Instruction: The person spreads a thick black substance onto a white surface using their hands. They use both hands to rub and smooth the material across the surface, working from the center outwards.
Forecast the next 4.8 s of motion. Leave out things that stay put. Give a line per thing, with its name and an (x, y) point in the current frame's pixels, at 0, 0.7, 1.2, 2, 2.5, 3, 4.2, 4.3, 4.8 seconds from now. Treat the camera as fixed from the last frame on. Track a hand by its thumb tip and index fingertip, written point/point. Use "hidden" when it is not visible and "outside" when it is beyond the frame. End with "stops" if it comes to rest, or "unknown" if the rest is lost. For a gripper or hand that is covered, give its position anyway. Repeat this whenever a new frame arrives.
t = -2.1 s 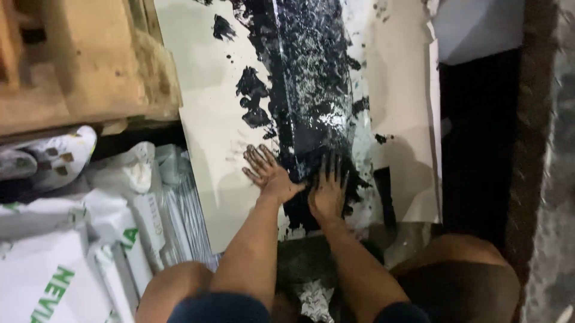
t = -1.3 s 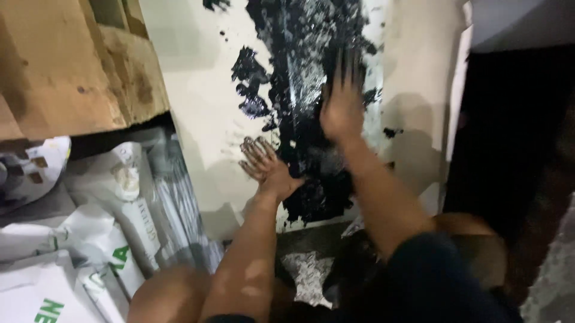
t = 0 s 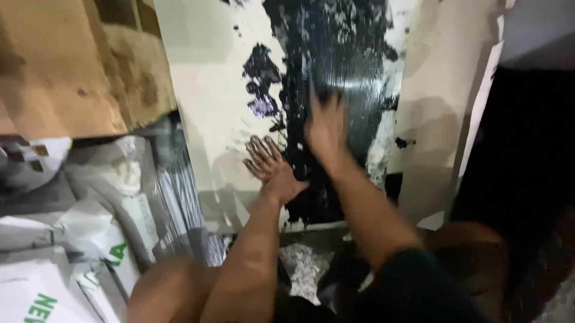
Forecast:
black ink-soaked rag: (329, 95) (357, 128) (357, 141) (354, 81) (353, 109) (346, 155) (342, 64) (336, 74) (320, 92)
left hand: (309, 178)/(268, 142) (295, 169)/(253, 133) (307, 189)/(261, 144) (299, 180)/(256, 144) (311, 189)/(263, 144) (299, 184)/(259, 144) (307, 187)/(260, 144) (307, 186)/(258, 146) (301, 186)/(262, 146)
right hand: (313, 121)/(311, 84) (339, 155)/(345, 128) (340, 164)/(349, 135) (333, 117)/(341, 86) (334, 136)/(350, 105) (323, 171)/(340, 155) (313, 83)/(332, 61) (309, 93)/(325, 71) (288, 109)/(304, 83)

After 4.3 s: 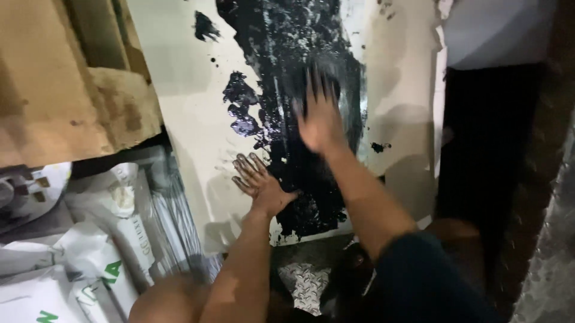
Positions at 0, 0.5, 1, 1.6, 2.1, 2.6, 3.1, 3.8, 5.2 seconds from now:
black ink-soaked rag: (319, 83) (307, 101) (313, 119) (331, 201) (340, 190) (324, 145) (309, 110) (314, 160) (324, 170)
left hand: (302, 190)/(252, 155) (297, 191)/(256, 155) (276, 170)/(255, 150) (285, 172)/(258, 151) (311, 190)/(262, 159) (292, 182)/(255, 153) (300, 179)/(254, 149) (268, 165)/(259, 143) (294, 209)/(263, 169)
right hand: (294, 103)/(309, 80) (276, 119)/(290, 93) (290, 139)/(302, 116) (327, 199)/(331, 191) (323, 192)/(342, 189) (303, 159)/(317, 143) (286, 133)/(294, 110) (297, 177)/(300, 151) (316, 193)/(319, 164)

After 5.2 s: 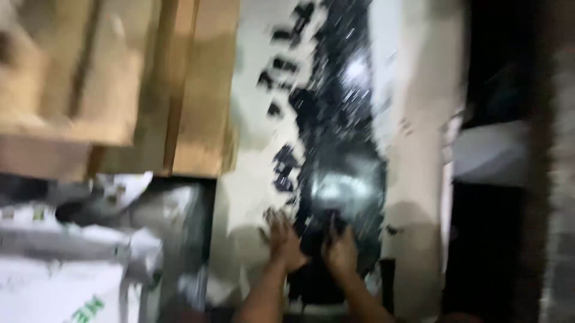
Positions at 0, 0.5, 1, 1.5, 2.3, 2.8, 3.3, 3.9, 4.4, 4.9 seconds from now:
black ink-soaked rag: (332, 224) (332, 190) (330, 186) (327, 208) (321, 181) (321, 181) (321, 181) (355, 188) (354, 188) (351, 210)
ink-covered putty knife: (387, 285) (387, 285) (387, 285) (387, 285) (387, 285) (411, 254) (427, 234) (417, 222) stops
left hand: (305, 256)/(281, 212) (303, 237)/(282, 190) (302, 226)/(284, 186) (304, 213)/(284, 183) (306, 225)/(286, 180) (289, 265)/(254, 225) (319, 264)/(288, 219) (330, 265)/(307, 217) (313, 244)/(302, 212) (310, 237)/(289, 191)
right hand: (327, 243)/(332, 215) (323, 197)/(336, 192) (322, 199)/(331, 186) (326, 230)/(333, 208) (369, 227)/(374, 218) unknown

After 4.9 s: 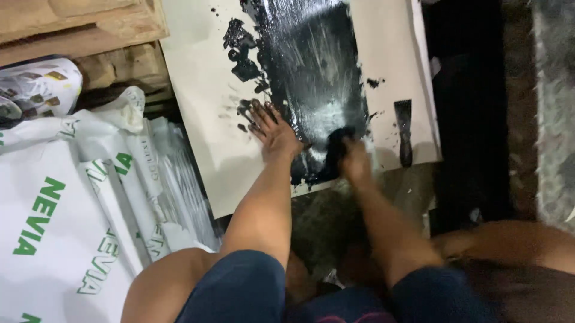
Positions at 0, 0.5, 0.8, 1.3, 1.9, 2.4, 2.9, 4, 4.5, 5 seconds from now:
black ink-soaked rag: (341, 144) (341, 153) (332, 161) (315, 154) (305, 120) (314, 150) (315, 144) (317, 105) (339, 135) (344, 156)
left hand: (297, 146)/(263, 102) (293, 149)/(262, 107) (290, 144)/(264, 105) (285, 128)/(268, 99) (275, 116)/(268, 104) (276, 113)/(268, 104) (280, 113)/(268, 99) (294, 124)/(266, 103) (286, 131)/(267, 97) (279, 119)/(267, 99)
right hand: (340, 154)/(345, 137) (335, 164)/(337, 145) (330, 173)/(326, 156) (312, 170)/(311, 151) (306, 142)/(304, 123) (311, 153)/(310, 135) (309, 158)/(310, 140) (315, 130)/(317, 109) (333, 142)/(339, 121) (336, 163)/(342, 146)

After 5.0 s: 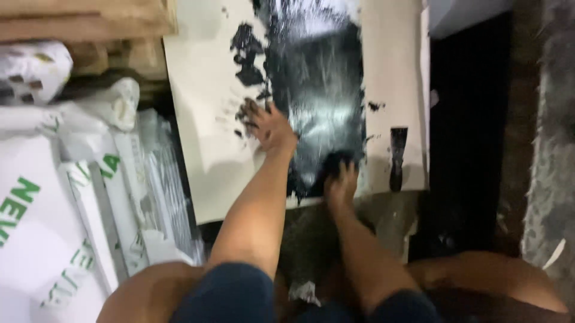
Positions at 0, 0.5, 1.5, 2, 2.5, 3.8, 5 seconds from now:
black ink-soaked rag: (338, 166) (336, 133) (346, 112) (343, 149) (317, 173) (330, 177) (308, 179)
left hand: (277, 125)/(266, 103) (273, 109)/(270, 100) (280, 127)/(271, 100) (274, 118)/(265, 97) (271, 124)/(263, 96) (288, 127)/(264, 93) (286, 132)/(263, 95)
right hand: (329, 177)/(338, 160) (327, 145)/(339, 128) (338, 135)/(348, 116) (337, 155)/(345, 143) (312, 188)/(322, 172) (326, 191)/(325, 182) (312, 187)/(316, 191)

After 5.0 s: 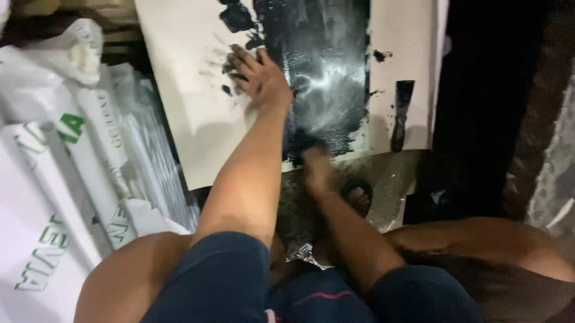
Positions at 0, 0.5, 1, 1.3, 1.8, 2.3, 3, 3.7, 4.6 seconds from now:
black ink-soaked rag: (310, 147) (305, 147) (348, 134) (300, 141) (332, 87) (308, 57) (314, 118) (312, 93) (347, 123)
left hand: (285, 93)/(259, 48) (291, 91)/(250, 50) (298, 86)/(243, 47) (293, 92)/(247, 45) (288, 85)/(240, 44) (278, 90)/(241, 53) (269, 102)/(242, 54) (269, 108)/(245, 63) (292, 85)/(249, 43)
right hand: (314, 155)/(319, 160) (314, 162)/(311, 150) (341, 151)/(348, 134) (299, 161)/(299, 141) (316, 117)/(322, 93) (296, 92)/(296, 72) (297, 140)/(300, 115) (295, 119)/(294, 94) (325, 132)/(337, 112)

